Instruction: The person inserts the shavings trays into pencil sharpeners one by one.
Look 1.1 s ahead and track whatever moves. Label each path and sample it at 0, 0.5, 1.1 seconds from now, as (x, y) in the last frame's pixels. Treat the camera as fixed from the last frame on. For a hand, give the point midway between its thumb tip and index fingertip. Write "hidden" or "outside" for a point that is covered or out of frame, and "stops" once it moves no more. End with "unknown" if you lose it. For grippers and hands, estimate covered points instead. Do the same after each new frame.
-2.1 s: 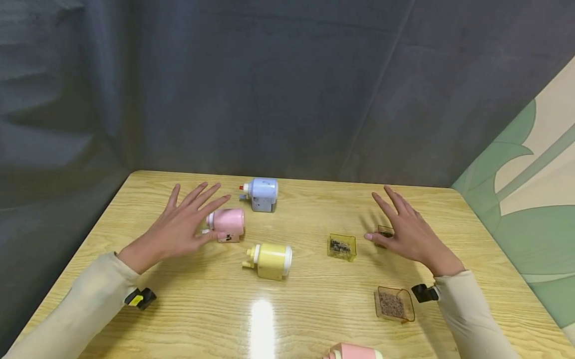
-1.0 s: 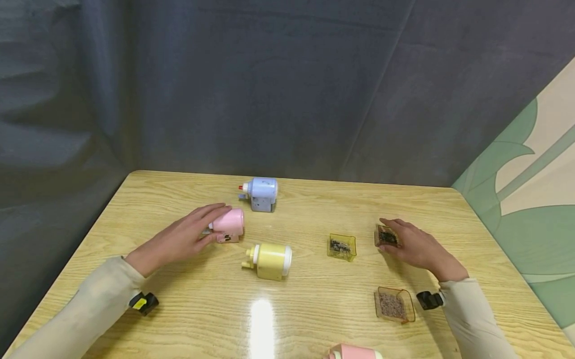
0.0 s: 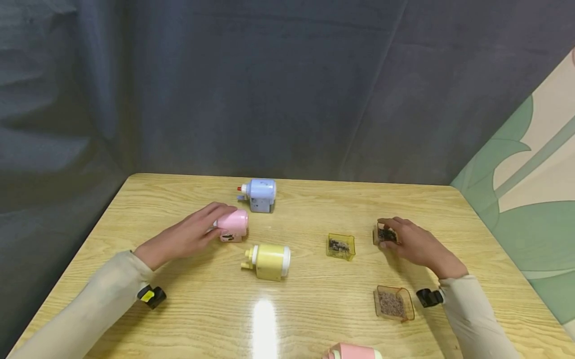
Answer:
pink round pencil sharpener: (232, 225) (249, 220) (256, 218)
left hand: (237, 221) (254, 216) (262, 213)

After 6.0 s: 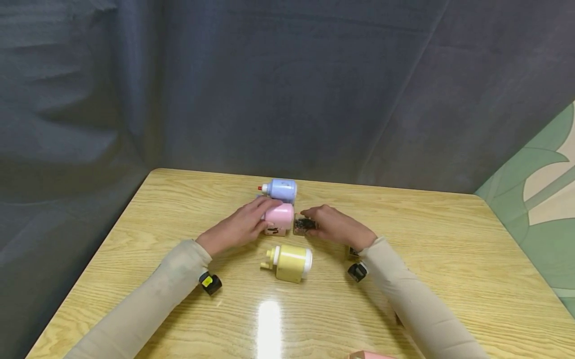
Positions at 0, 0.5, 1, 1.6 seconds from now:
right hand: (309, 227) (305, 229) (301, 227) (297, 229)

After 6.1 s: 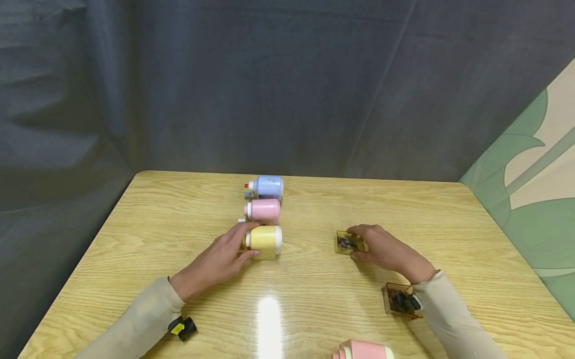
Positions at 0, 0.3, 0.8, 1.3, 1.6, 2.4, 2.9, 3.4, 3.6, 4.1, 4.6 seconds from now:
yellow clear shavings tray: (349, 243) (349, 243) (344, 240) (337, 236) (330, 235) (310, 236) (300, 240) (294, 245) (292, 245) (289, 245) (285, 245)
right hand: (356, 244) (355, 245) (352, 241) (344, 237) (337, 237) (318, 237) (307, 240) (301, 244) (298, 245) (293, 247) (286, 252)

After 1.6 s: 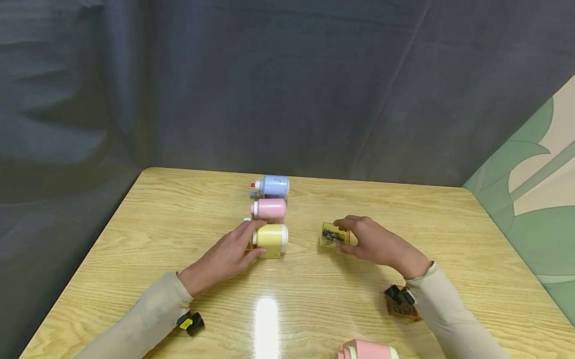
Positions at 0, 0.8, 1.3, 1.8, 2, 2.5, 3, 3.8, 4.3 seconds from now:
yellow clear shavings tray: (335, 236) (316, 236) (305, 241) (299, 245) (297, 245) (294, 245) (291, 244) (291, 244) hidden
right hand: (342, 238) (324, 237) (312, 240) (306, 244) (303, 245) (298, 247) (291, 251) (293, 250) (286, 250)

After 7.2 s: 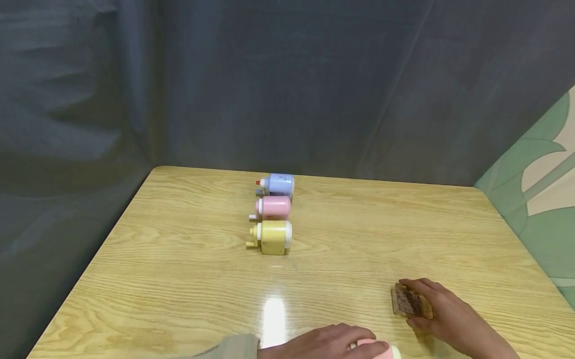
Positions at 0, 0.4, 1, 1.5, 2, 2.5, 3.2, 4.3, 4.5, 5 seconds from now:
salmon and cream pencil sharpener: (375, 350) (335, 311) (277, 269) (262, 262) (260, 263) (260, 263) (261, 263) stops
orange clear shavings tray: (411, 301) (411, 300) (411, 300) (409, 292) (398, 278) (380, 269) (346, 264) (318, 270) (314, 272) (306, 276)
left hand: outside (346, 315) (289, 268) (272, 261) (269, 261) (269, 261) (272, 261) (275, 263) stops
right hand: (409, 303) (409, 302) (409, 301) (408, 293) (397, 277) (380, 268) (346, 266) (321, 271) (318, 274) (312, 278)

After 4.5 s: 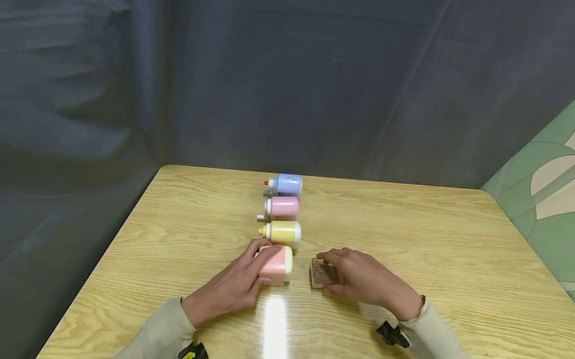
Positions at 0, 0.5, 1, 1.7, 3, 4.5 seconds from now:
orange clear shavings tray: (326, 273) (318, 278) (312, 275) (305, 273) (300, 276) hidden
right hand: (327, 275) (321, 279) (314, 277) (305, 275) (299, 277) (290, 272)

